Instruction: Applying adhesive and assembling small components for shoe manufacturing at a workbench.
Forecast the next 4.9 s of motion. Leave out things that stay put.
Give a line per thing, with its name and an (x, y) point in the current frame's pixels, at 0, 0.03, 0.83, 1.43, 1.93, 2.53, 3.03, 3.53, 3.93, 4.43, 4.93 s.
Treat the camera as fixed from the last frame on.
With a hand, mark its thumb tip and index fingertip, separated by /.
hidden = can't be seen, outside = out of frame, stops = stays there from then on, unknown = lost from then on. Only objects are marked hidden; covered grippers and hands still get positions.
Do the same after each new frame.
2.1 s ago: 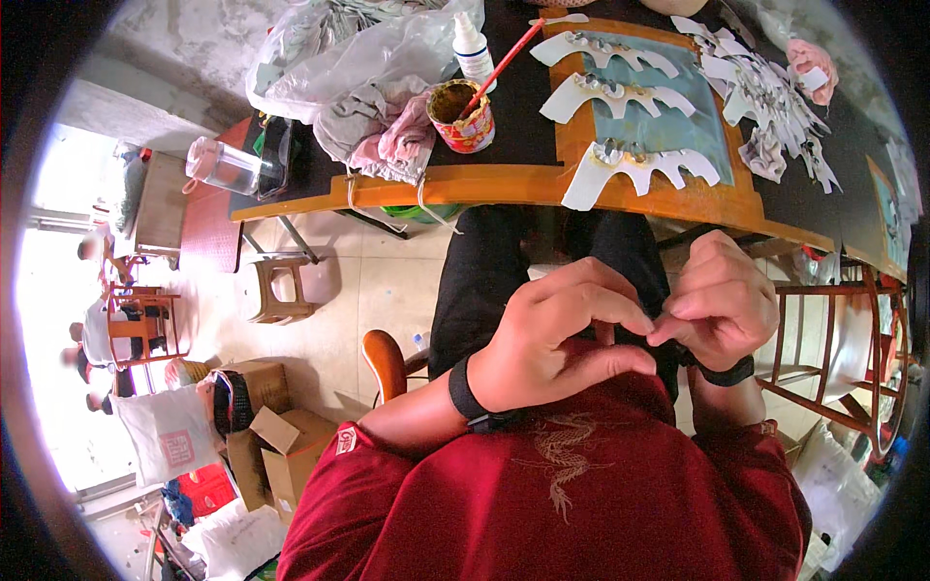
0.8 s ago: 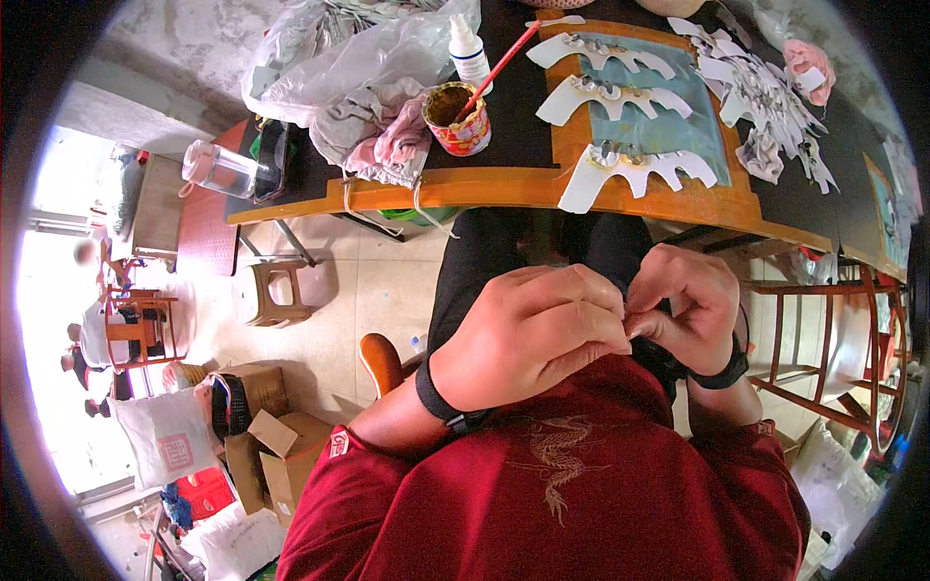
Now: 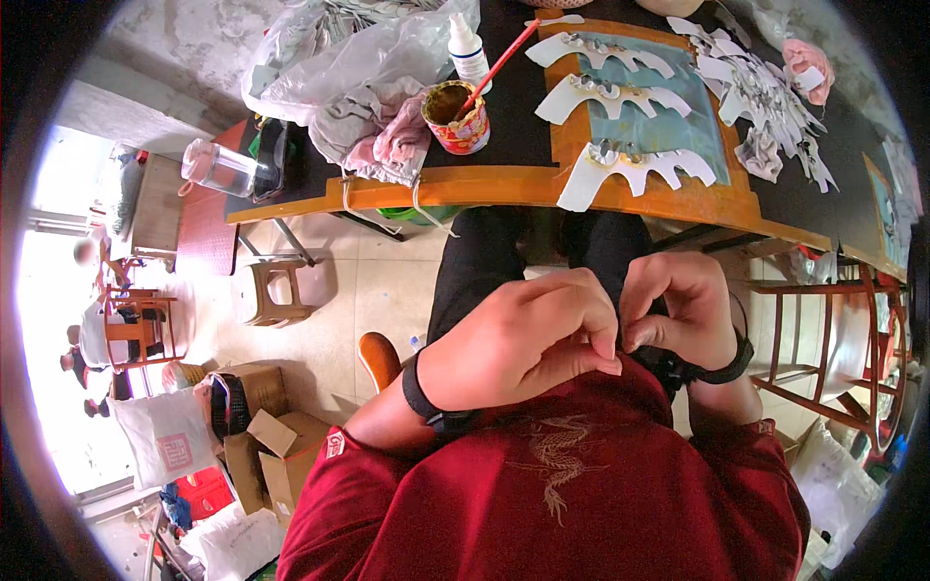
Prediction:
left hand: (612, 371)/(606, 353) (612, 372)/(605, 354) (599, 373)/(600, 358) (605, 373)/(605, 359) (572, 369)/(583, 354) (572, 372)/(579, 363) (593, 385)/(595, 358) (591, 385)/(591, 362) (578, 387)/(588, 351) (586, 363)/(595, 347) (599, 357)/(608, 326)
right hand: (619, 346)/(637, 323) (620, 344)/(639, 322) (612, 365)/(627, 339) (614, 358)/(629, 337) (602, 370)/(609, 343) (607, 375)/(612, 344) (604, 364)/(608, 341) (605, 369)/(608, 342) (605, 360)/(605, 336) (597, 347)/(598, 328) (597, 348)/(599, 329)

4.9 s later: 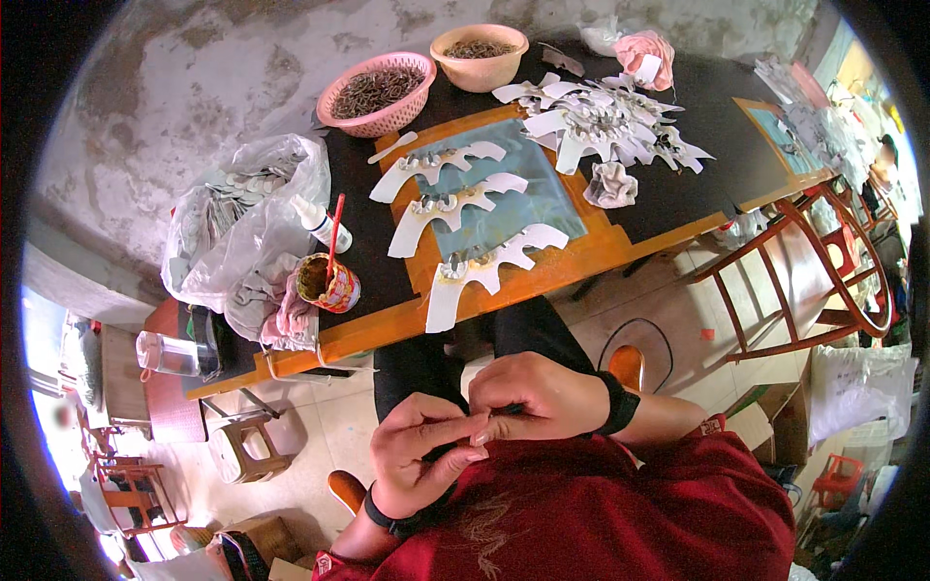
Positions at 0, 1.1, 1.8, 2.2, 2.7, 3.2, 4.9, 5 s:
left hand: (487, 450)/(480, 426) (451, 422)/(396, 342) (483, 459)/(445, 379) (457, 444)/(452, 412) (497, 478)/(478, 437) (429, 419)/(435, 417) (455, 456)/(433, 448) (449, 456)/(429, 448)
right hand: (477, 446)/(483, 427) (492, 406)/(472, 406) (487, 464)/(477, 442) (484, 440)/(488, 440) (486, 452)/(488, 438) (484, 433)/(460, 433) (458, 451)/(465, 433) (460, 449)/(466, 431)

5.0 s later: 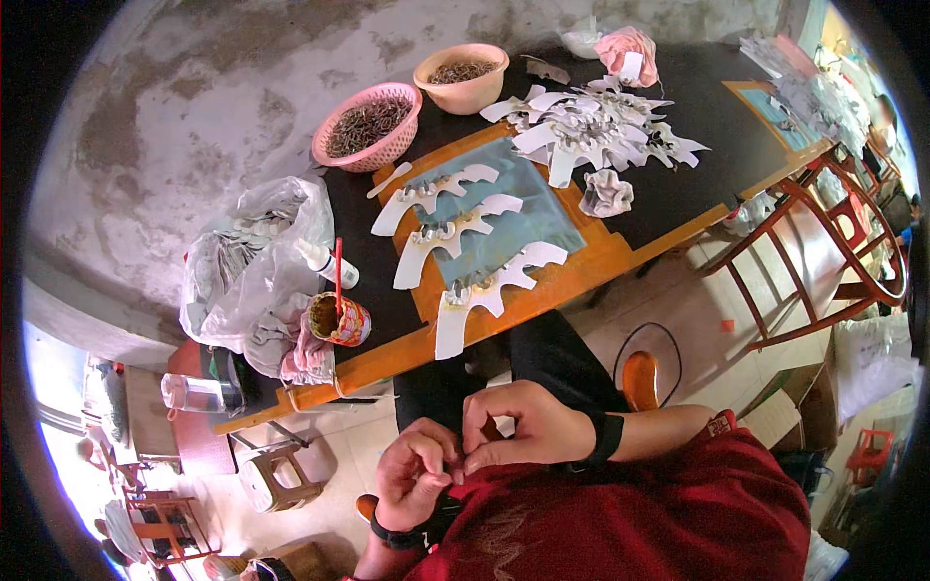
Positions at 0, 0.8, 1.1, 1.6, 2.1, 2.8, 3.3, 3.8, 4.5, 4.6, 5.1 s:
left hand: (461, 476)/(442, 469) (453, 461)/(456, 456) (461, 467)/(445, 466) (471, 456)/(458, 446) (410, 441)/(416, 444) (451, 428)/(454, 431) (422, 442)/(455, 449) (444, 431)/(452, 420) (360, 417)/(446, 373) (354, 431)/(455, 362) (456, 459)/(464, 355)
right hand: (470, 469)/(477, 452) (472, 462)/(478, 449) (470, 459)/(473, 450) (466, 450)/(469, 441) (463, 454)/(462, 455) (494, 406)/(494, 413) (494, 409)/(477, 430) (493, 436)/(474, 443) (486, 424)/(469, 422) (485, 423)/(465, 419) (478, 468)/(480, 449)

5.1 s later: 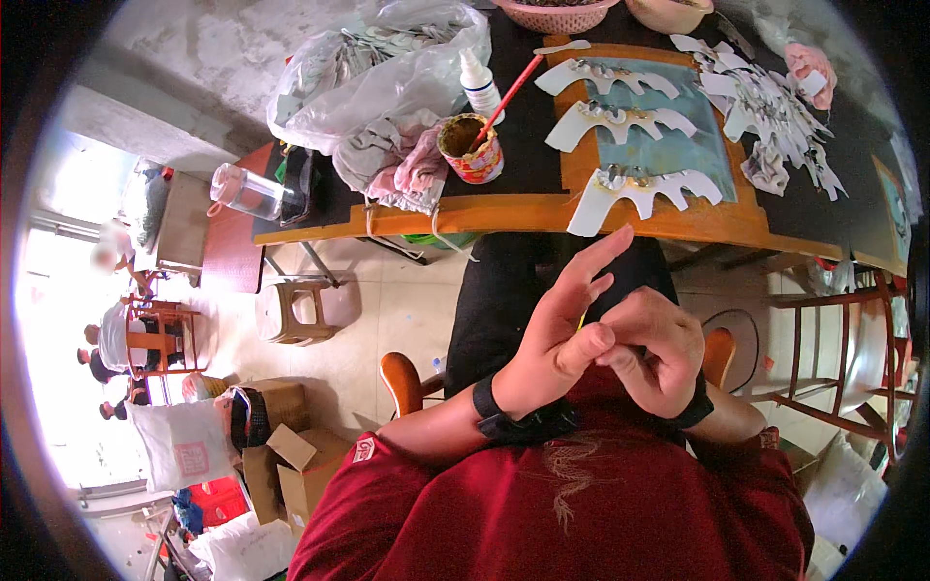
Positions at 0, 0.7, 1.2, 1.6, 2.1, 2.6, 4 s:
left hand: (603, 342)/(615, 237) (578, 179)/(580, 160) (593, 186)/(577, 140) stops
right hand: (586, 366)/(599, 344) (683, 277)/(699, 185) (635, 373)/(638, 296) (615, 421)/(613, 363) (553, 526)/(541, 500) (710, 385)/(727, 359) (898, 400)/(889, 376)

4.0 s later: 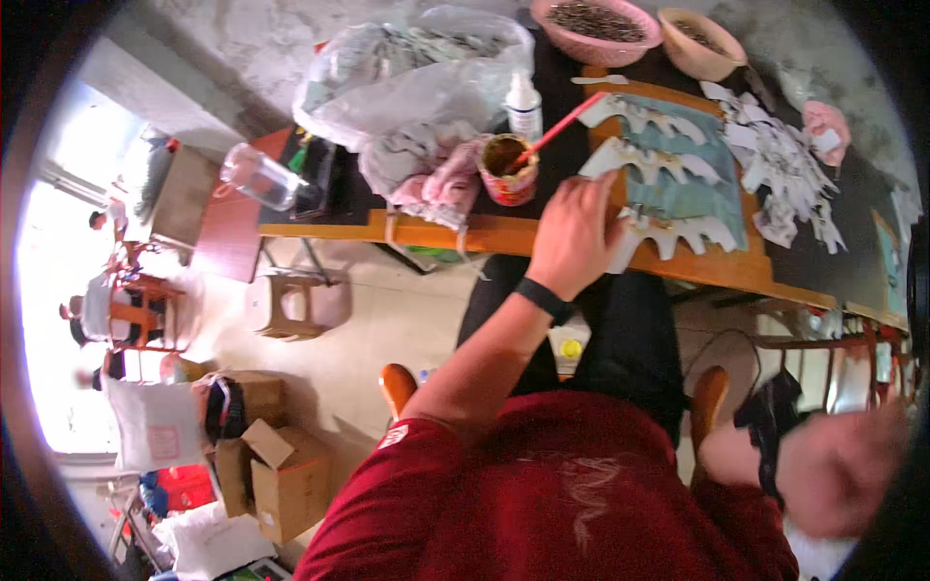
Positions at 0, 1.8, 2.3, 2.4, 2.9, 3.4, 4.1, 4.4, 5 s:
white shoe piece with metal rings: (666, 232) (665, 293) (664, 293) (661, 292) (654, 298) (652, 296) (650, 300) stops
left hand: (621, 220)/(612, 172) (636, 348)/(619, 318) (637, 340)/(609, 321) (642, 321)/(617, 310) (634, 297)/(634, 296) (632, 300)/(634, 298) (629, 310)/(628, 307) stops
right hand: (881, 435)/(873, 416) (662, 291)/(650, 293) (668, 295)/(661, 296) (662, 298)/(656, 298) (657, 312)/(652, 305) (658, 313)/(654, 305) (648, 315)/(652, 306) (649, 317)/(659, 311) (648, 319)/(647, 313)

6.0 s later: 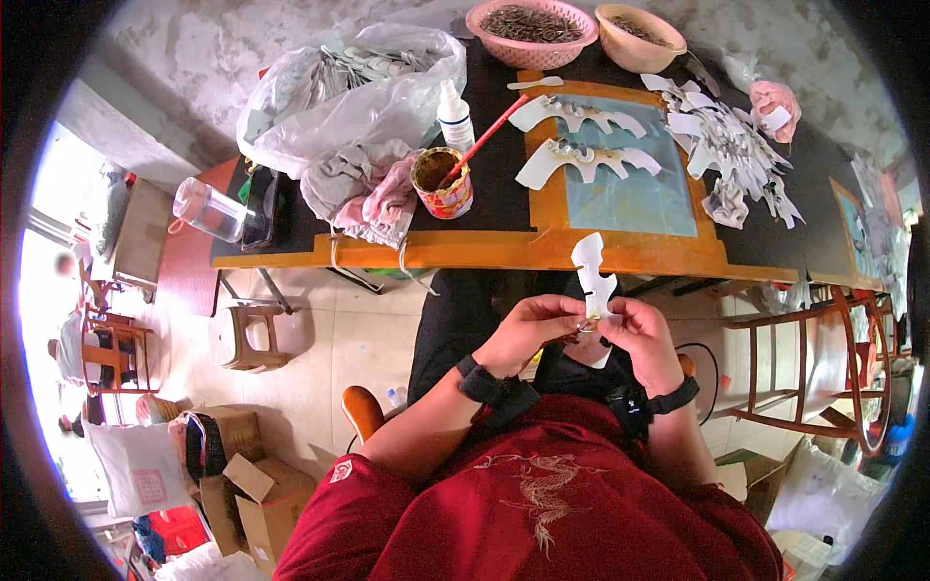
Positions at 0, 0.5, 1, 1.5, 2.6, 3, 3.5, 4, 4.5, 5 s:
white shoe piece with metal rings: (596, 312) (596, 317) (598, 309) (601, 309) (599, 303) (600, 302) (583, 294) (586, 299) (586, 301) (591, 305)
left hand: (577, 320)/(585, 315) (577, 321)/(585, 319) (581, 320)/(589, 318) (583, 325)/(593, 314) (586, 331)/(587, 322) (586, 327)/(587, 317) (571, 311)/(570, 300) (581, 324)/(579, 311) (586, 323)/(582, 298) (585, 322)/(588, 317)
right hand: (601, 322)/(600, 316) (602, 327)/(600, 320) (605, 318)/(599, 309) (604, 319)/(598, 311) (604, 313)/(611, 303) (604, 312)/(617, 299) (592, 317)/(598, 312) (594, 312)/(599, 312) (595, 315)/(601, 316) (601, 312)/(608, 317)

